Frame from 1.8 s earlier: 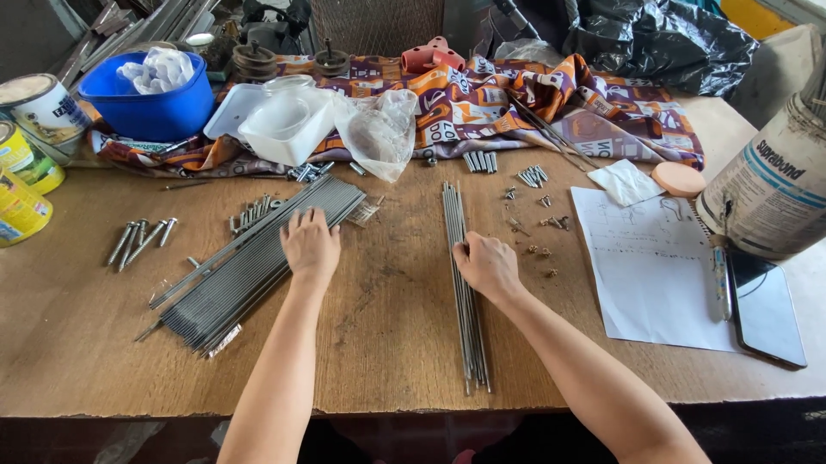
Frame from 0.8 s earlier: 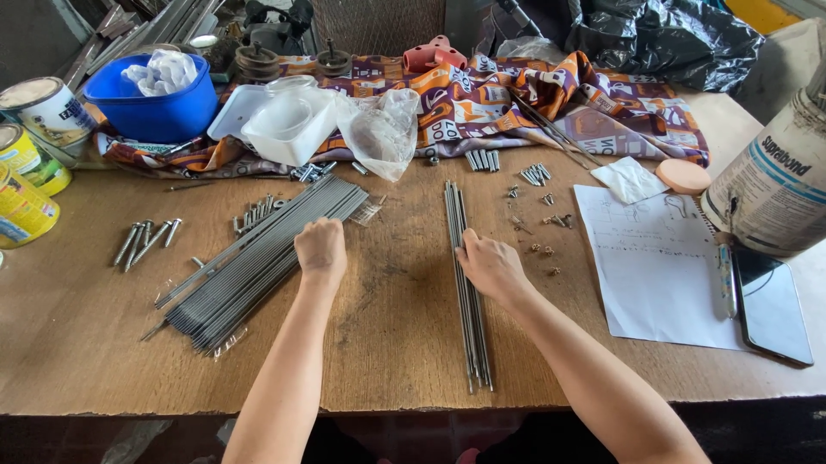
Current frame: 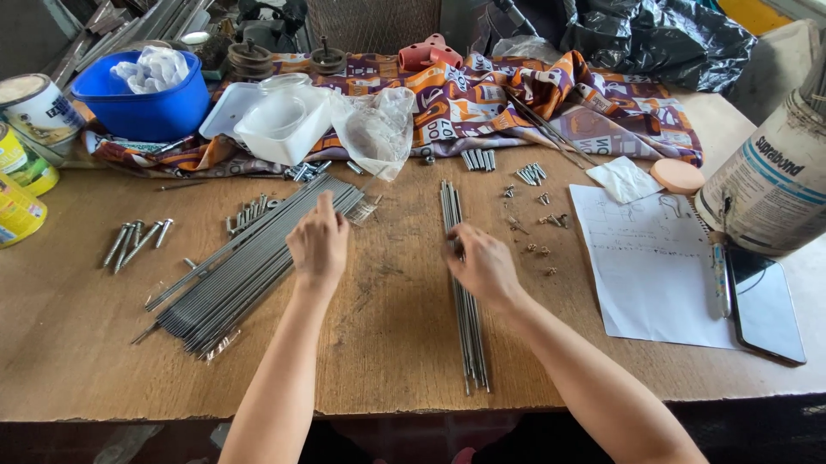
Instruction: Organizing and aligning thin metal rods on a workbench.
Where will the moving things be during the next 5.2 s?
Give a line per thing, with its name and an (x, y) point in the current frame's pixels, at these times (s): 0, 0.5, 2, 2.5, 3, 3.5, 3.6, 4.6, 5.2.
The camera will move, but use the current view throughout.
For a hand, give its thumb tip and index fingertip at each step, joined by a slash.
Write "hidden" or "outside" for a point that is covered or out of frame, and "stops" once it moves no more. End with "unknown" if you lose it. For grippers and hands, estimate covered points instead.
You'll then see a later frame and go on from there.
thin metal rod: (314, 238) (396, 262) hidden hidden hidden hidden hidden hidden hidden
thin metal rod: hidden hidden hidden hidden hidden hidden hidden (245, 239) (239, 221)
left hand: (337, 213)/(333, 203) (426, 257)/(428, 224) (327, 230)/(313, 224) (323, 243)/(310, 224) (324, 233)/(293, 218) (282, 219)/(261, 214) (277, 219)/(261, 215) (256, 218)/(251, 214) (244, 194)/(240, 186)
right hand: (445, 254)/(448, 242) (441, 244)/(432, 249) (458, 244)/(465, 239) (456, 247)/(463, 240) stops

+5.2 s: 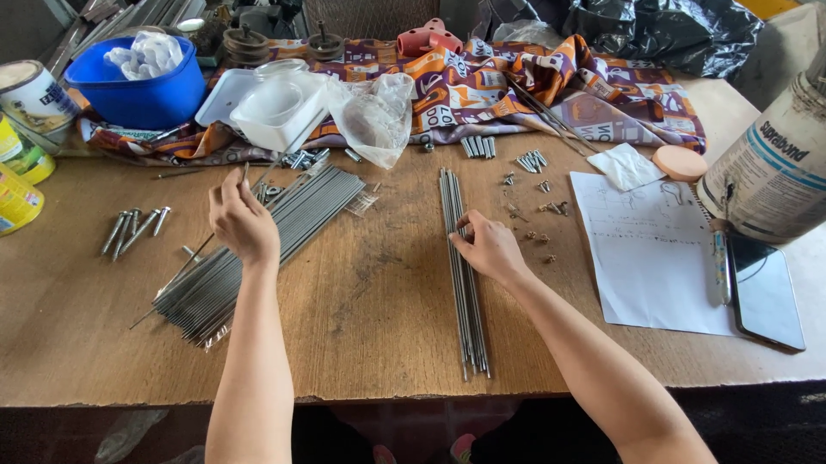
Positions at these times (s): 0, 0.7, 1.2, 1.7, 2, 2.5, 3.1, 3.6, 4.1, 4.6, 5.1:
large bundle of thin metal rods: (257, 256) (257, 256) (257, 256) (279, 247) (289, 238) stops
thin metal rod: (237, 209) (276, 255) (311, 269) (324, 265) (345, 263) (366, 256) (391, 249) (526, 306) (489, 312) (435, 269) hidden
left hand: (241, 182)/(238, 173) (356, 201)/(364, 190) (393, 228)/(399, 213) (311, 213)/(305, 206) (314, 209)/(314, 205) (318, 203)/(320, 200) (323, 200)/(322, 197) (252, 197)/(246, 197) (445, 292)/(459, 286) (437, 269)/(440, 274) (329, 218)/(320, 220)
right hand: (452, 239)/(458, 231) (432, 238)/(432, 235) (420, 246)/(412, 242) (437, 227)/(427, 243) (469, 217)/(454, 231) (494, 209)/(476, 218) (533, 191)/(512, 201) (553, 169)/(534, 186) (540, 185)/(519, 197) (432, 241)/(438, 261) (454, 237)/(467, 248)

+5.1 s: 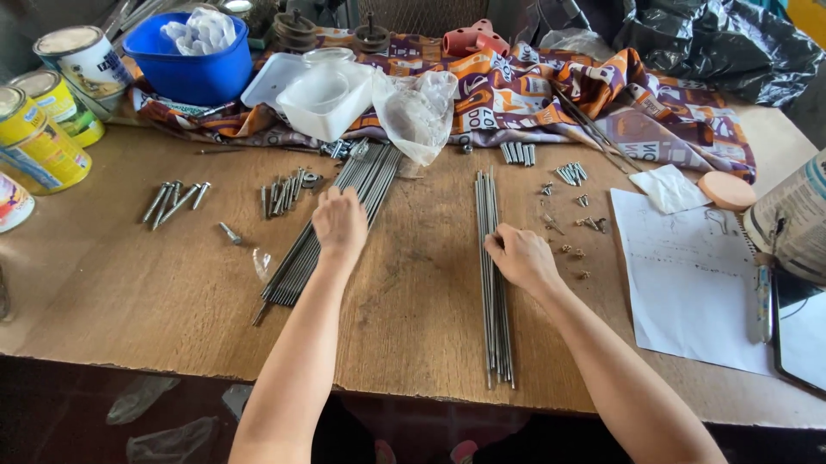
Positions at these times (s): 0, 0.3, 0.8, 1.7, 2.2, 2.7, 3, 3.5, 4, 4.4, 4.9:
thin metal rod: hidden hidden hidden (373, 207) (447, 253) (431, 250) (432, 256) (427, 243) (443, 256) (457, 263) hidden
left hand: (362, 208)/(353, 208) (359, 208)/(347, 213) (351, 215)/(346, 216) (387, 187)/(389, 186) (464, 239)/(463, 243) (443, 220)/(442, 231) (449, 227)/(446, 238) (445, 224)/(445, 234) (457, 228)/(453, 242) (449, 218)/(452, 228) (375, 205)/(366, 196)
right hand: (487, 239)/(498, 251) (483, 245)/(494, 251) (480, 245)/(494, 251) (469, 240)/(467, 245) (476, 226)/(468, 240) (486, 236)/(495, 248) (486, 237)/(498, 249) (479, 239)/(493, 251) (436, 263)/(443, 282) (449, 258)/(467, 280) (482, 249)/(495, 271)

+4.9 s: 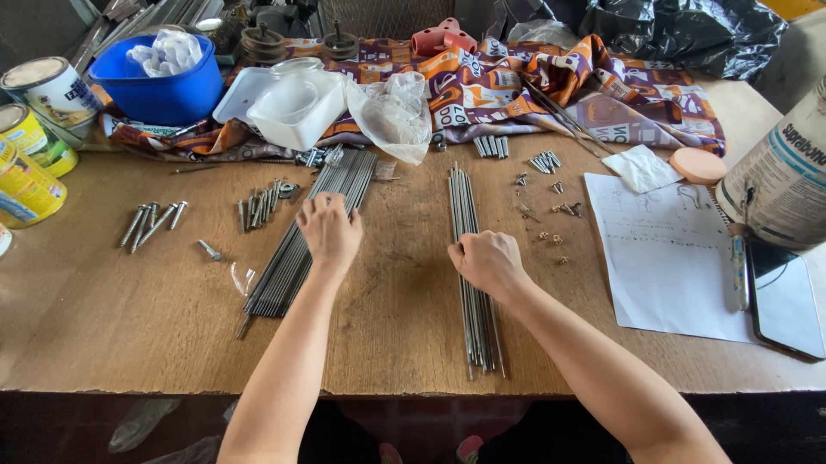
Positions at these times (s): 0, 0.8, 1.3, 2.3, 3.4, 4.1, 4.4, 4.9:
large bundle of thin metal rods: (314, 233) (325, 240) (383, 249) (368, 244) stops
thin metal rod: hidden hidden hidden hidden (393, 250) (426, 272) (469, 239) hidden
left hand: (352, 211)/(343, 203) (358, 214)/(324, 208) (364, 230)/(357, 228) (335, 220)/(329, 207) (401, 220)/(403, 230) (429, 234)/(426, 254) (407, 218)/(398, 232) (403, 234)/(382, 243)
right hand: (459, 246)/(474, 266) (457, 244)/(474, 260) (447, 249)/(463, 260) (401, 252)/(417, 263) (390, 265)/(408, 280) (416, 213)/(418, 238) (458, 196)/(463, 218) (460, 213)/(472, 227)

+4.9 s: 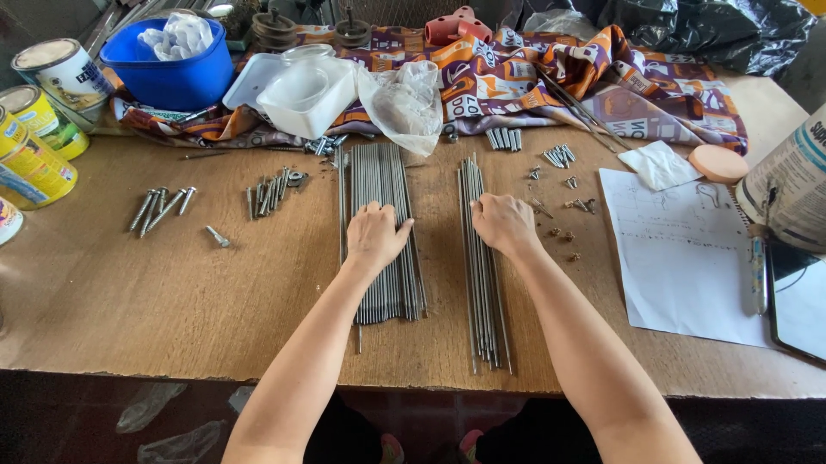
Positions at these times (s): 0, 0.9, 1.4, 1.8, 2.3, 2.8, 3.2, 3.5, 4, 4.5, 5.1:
thin metal rod: hidden (402, 231) (414, 235) (454, 243) hidden hidden hidden hidden hidden hidden hidden
thin metal rod: hidden hidden hidden hidden hidden (402, 235) (403, 235) (417, 236) (451, 246) hidden hidden
left hand: (412, 225)/(392, 233) (404, 222)/(393, 230) (428, 219)/(413, 239) (433, 221)/(435, 231) (414, 222)/(391, 230) (406, 230)/(394, 238) (399, 231)/(392, 239) (420, 229)/(412, 243) (415, 226)/(416, 224) (404, 225)/(392, 236) (399, 229)/(391, 239)
right hand: (471, 204)/(483, 219) (422, 223)/(437, 238) (424, 209)/(433, 232) (438, 204)/(444, 222) (465, 219)/(483, 234) (464, 213)/(480, 229) (438, 221)/(451, 229) (429, 218)/(442, 235) (448, 197)/(459, 223) (468, 216)/(481, 236) (462, 223)/(474, 241)

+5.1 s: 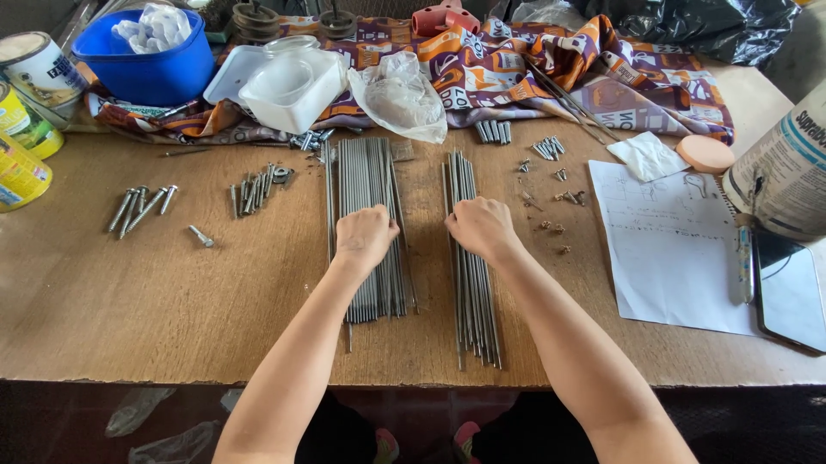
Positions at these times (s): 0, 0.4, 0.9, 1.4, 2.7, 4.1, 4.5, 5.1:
thin metal rod: hidden (395, 227) (400, 221) (442, 243) hidden hidden hidden hidden
left hand: (391, 225)/(383, 235) (393, 220)/(388, 231) (400, 212)/(396, 226) (437, 226)/(434, 235) (391, 223)/(382, 239) (381, 219)/(362, 220) (349, 205)/(337, 214) (355, 202)/(340, 215)
right hand: (455, 218)/(468, 236) (443, 218)/(462, 232) (451, 221)/(467, 236) (433, 202)/(446, 226) (427, 216)/(440, 231) (457, 212)/(474, 228) (449, 213)/(465, 228) (445, 215)/(459, 230)

